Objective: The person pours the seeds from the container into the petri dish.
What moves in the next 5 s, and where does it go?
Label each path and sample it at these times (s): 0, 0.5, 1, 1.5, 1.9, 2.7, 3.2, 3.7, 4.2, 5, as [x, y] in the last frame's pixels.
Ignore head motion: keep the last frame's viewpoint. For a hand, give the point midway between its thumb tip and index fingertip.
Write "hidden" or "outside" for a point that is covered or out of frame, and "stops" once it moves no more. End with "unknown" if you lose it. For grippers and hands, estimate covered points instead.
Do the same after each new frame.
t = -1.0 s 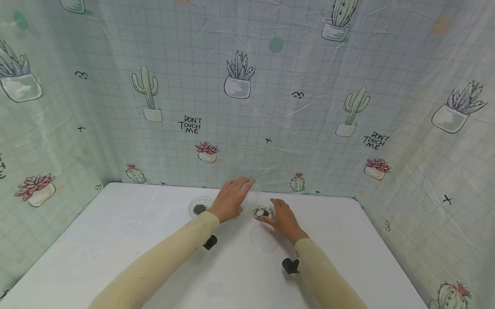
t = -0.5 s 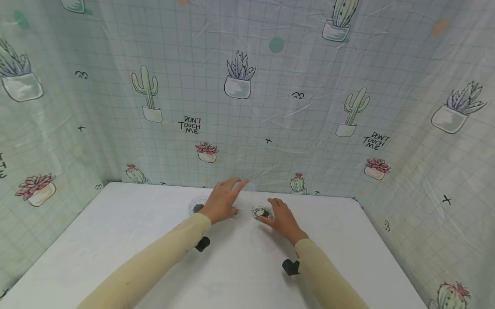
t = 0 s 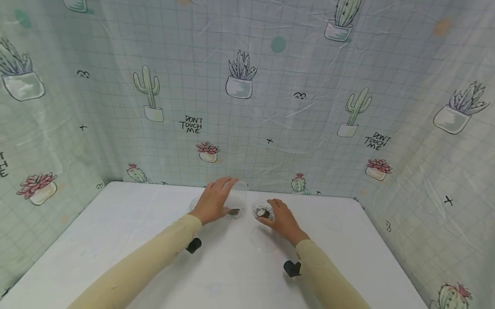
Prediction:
clear plastic container: [234, 196] [229, 195] [222, 194] [214, 195] [206, 195] [196, 196] [185, 197] [176, 200] [175, 206] [175, 207]
clear petri dish lid: [264, 239] [264, 239] [264, 239] [264, 239] [264, 239] [264, 239] [264, 239] [264, 239] [259, 235] [263, 216]
left hand: [232, 195] [226, 195] [219, 194] [209, 194] [203, 194] [190, 194] [181, 195] [172, 197] [168, 202] [168, 206]
right hand: [262, 210] [260, 212] [258, 212] [256, 217] [256, 219] [256, 228] [254, 236] [254, 241] [253, 236] [256, 216]

